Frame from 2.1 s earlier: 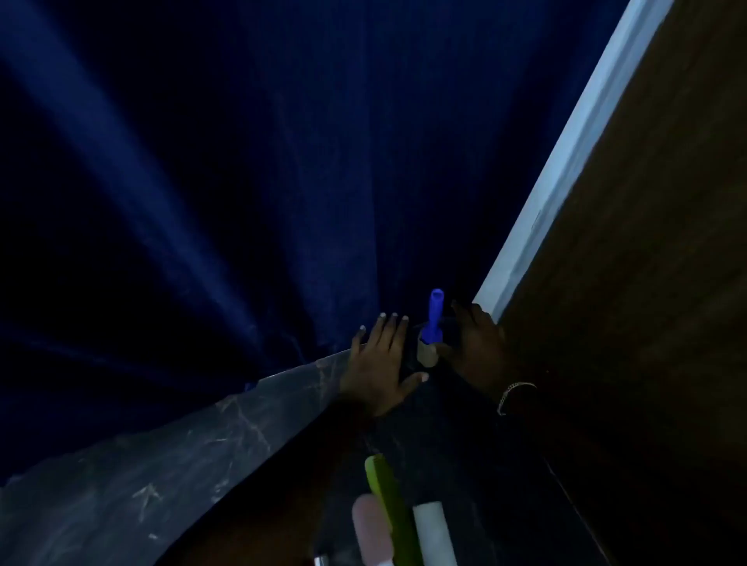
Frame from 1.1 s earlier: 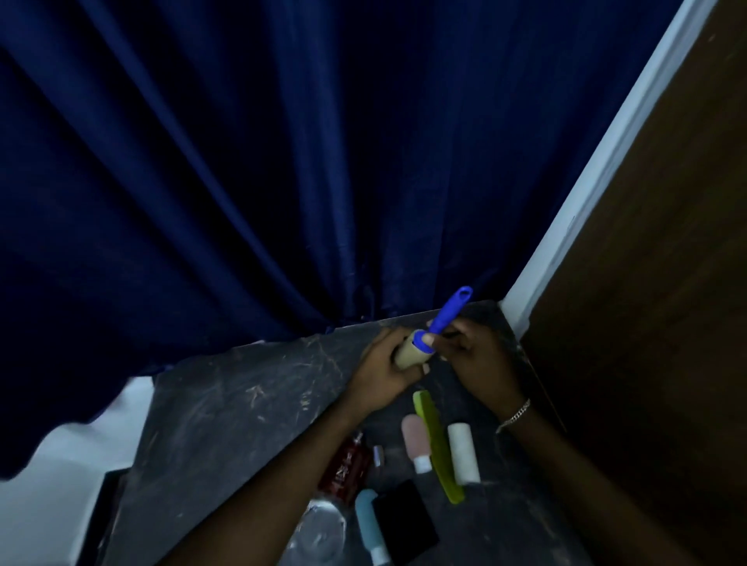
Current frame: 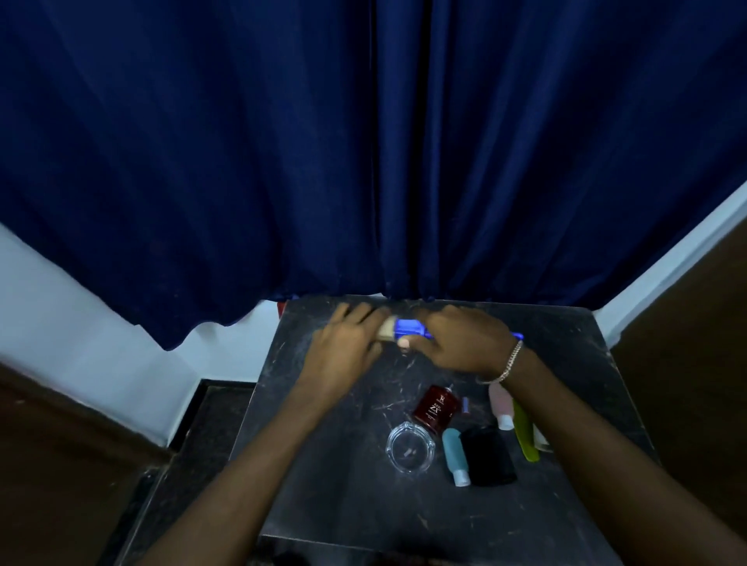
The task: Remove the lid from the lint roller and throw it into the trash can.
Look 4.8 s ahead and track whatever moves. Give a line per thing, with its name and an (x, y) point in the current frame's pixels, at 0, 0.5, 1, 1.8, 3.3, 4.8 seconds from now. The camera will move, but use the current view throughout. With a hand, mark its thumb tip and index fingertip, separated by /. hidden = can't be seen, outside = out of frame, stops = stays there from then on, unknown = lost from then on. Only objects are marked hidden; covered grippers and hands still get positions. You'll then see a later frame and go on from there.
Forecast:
blue lint roller handle: (418, 330) (410, 347) (311, 397) outside outside outside
beige lint roller cover tube: (384, 329) (291, 358) (221, 446) outside outside outside
left hand: (377, 345)/(383, 311) (293, 377)/(292, 341) (233, 471)/(219, 438) outside outside outside
right hand: (403, 337)/(415, 321) (405, 351)/(418, 358) (307, 403)/(333, 421) outside outside outside

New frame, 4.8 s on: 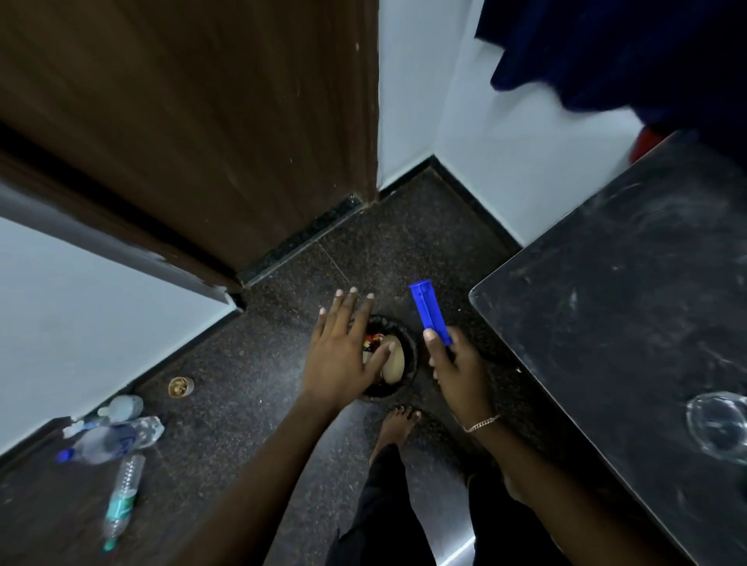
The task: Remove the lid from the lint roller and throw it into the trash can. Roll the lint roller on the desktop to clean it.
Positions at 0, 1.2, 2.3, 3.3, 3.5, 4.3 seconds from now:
blue lint roller handle: (434, 322) outside outside outside outside outside
left hand: (389, 340)/(365, 295) outside outside outside outside outside
right hand: (429, 332)/(429, 347) outside outside outside outside outside

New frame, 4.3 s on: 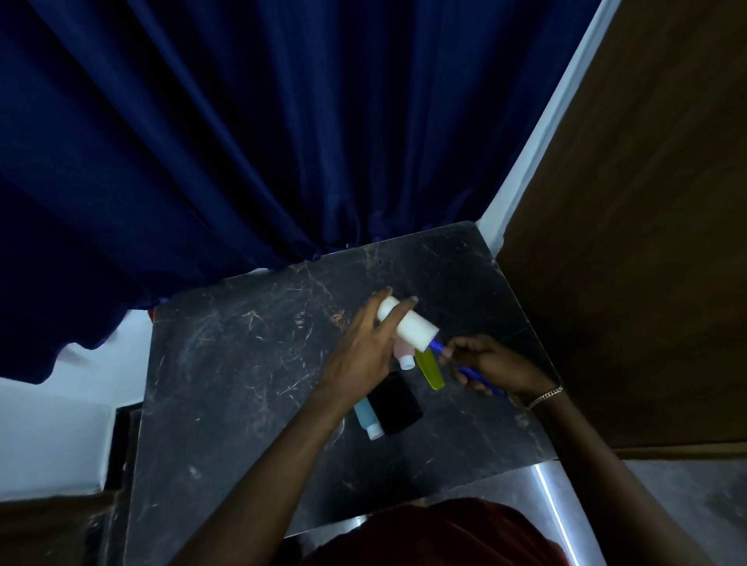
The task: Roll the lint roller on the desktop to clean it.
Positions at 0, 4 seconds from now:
blue lint roller handle: (441, 349) (434, 261)
white lint roll: (409, 323) (421, 243)
left hand: (395, 348)/(409, 298) (355, 316)/(325, 281)
right hand: (444, 351)/(446, 369) (439, 268)/(443, 269)

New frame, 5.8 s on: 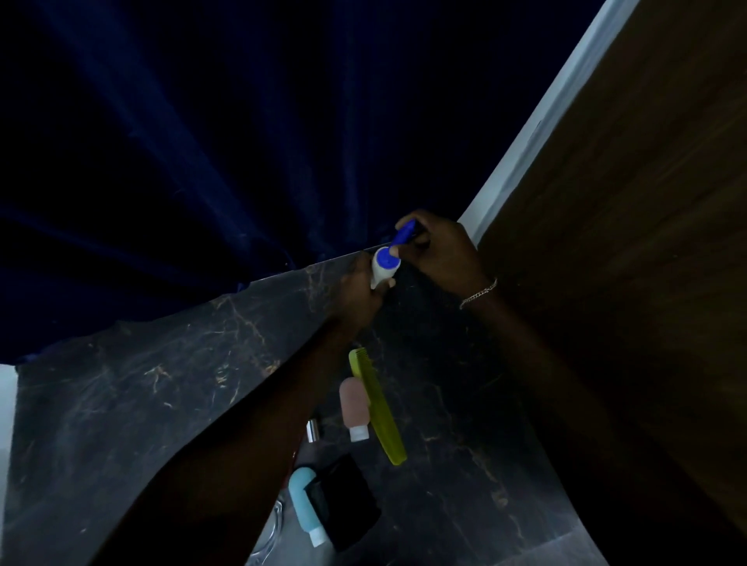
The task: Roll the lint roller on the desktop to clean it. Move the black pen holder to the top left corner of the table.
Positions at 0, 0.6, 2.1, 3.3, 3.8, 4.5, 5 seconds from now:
black pen holder: (343, 502) (343, 502) (343, 502) (339, 497) (343, 491) (188, 491) (43, 481)
left hand: (392, 279)/(377, 264) (402, 271)/(394, 253) (332, 351)/(309, 291) (323, 517)/(309, 502) (326, 514)/(312, 499) (164, 530)/(144, 510) (7, 540)/outside
right hand: (396, 253)/(401, 232) (406, 242)/(409, 215) (389, 295)/(427, 238) (336, 506)/(349, 509) (342, 501)/(344, 496) (169, 528)/(176, 495) (17, 542)/(27, 475)

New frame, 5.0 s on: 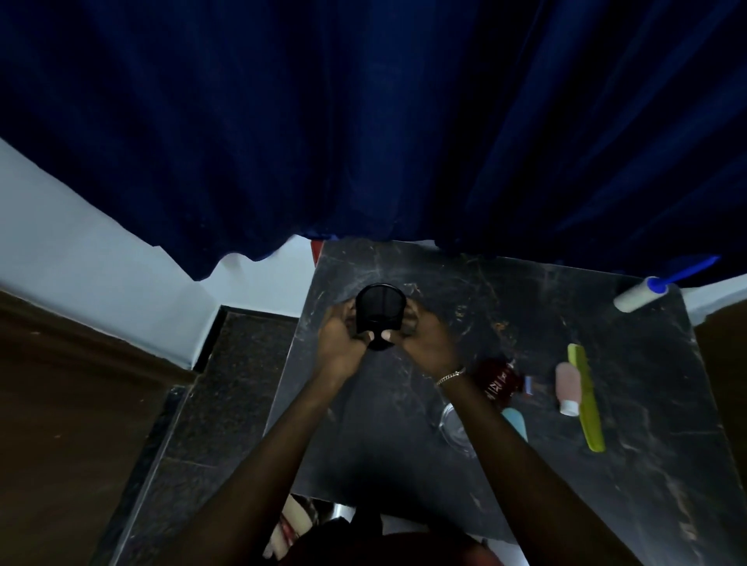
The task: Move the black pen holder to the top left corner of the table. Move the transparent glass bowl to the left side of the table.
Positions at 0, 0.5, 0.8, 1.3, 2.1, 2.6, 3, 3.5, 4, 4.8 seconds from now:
black pen holder: (379, 314) (347, 260) (344, 257) stops
left hand: (368, 335)/(356, 305) (338, 281)/(333, 252) (340, 275)/(325, 242) (342, 273)/(324, 239) (343, 315)/(331, 283) (420, 395)/(414, 355) (465, 428)/(453, 385) (452, 427)/(442, 409) (445, 427)/(443, 410) (436, 423)/(431, 413)
right hand: (386, 338)/(394, 303) (355, 280)/(363, 255) (353, 273)/(360, 246) (348, 267)/(358, 240) (365, 307)/(384, 276) (442, 395)/(456, 359) (498, 434)/(503, 410) (491, 439)/(490, 435) (488, 438)/(488, 433) (487, 431)/(486, 427)

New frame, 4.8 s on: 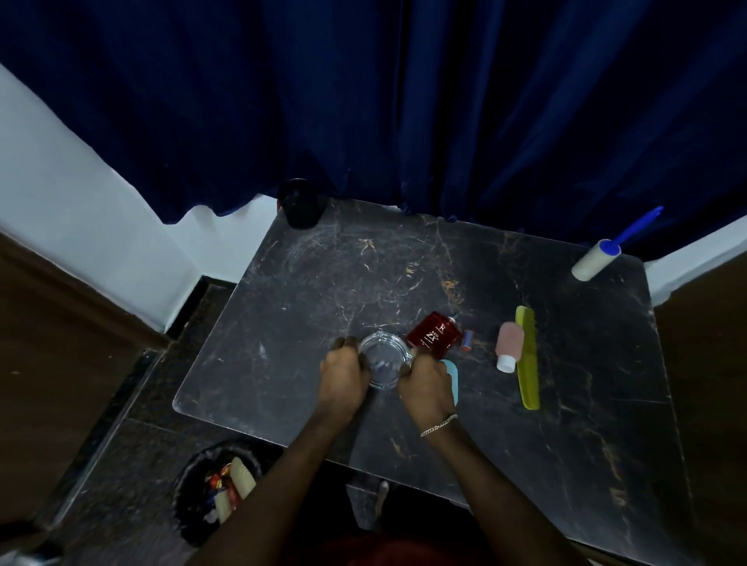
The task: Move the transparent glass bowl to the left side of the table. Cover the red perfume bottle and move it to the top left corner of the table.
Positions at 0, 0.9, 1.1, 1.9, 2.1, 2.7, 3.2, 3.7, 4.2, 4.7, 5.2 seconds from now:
transparent glass bowl: (384, 358) (304, 269) (293, 260) (284, 249) stops
red perfume bottle: (433, 335) (433, 335) (433, 335) (433, 335) (433, 335) (433, 335) (433, 335) (439, 333) (436, 336) (425, 321) (417, 313)
left hand: (359, 359)/(357, 351) (279, 268)/(278, 271) (265, 260)/(269, 263) (268, 258)/(266, 255) (268, 257)/(265, 256) (286, 255)/(277, 228) (373, 295)/(372, 263) (430, 330)/(424, 309) (433, 335)/(431, 327) (431, 319)/(431, 308) (422, 306)/(421, 291)
right hand: (409, 369)/(411, 367) (322, 269)/(326, 265) (311, 257)/(314, 255) (301, 248)/(300, 249) (298, 250)/(298, 250) (304, 264)/(328, 242) (381, 300)/(410, 281) (451, 338)/(451, 336) (444, 337)/(451, 330) (445, 316)/(451, 308) (478, 329)/(477, 330)

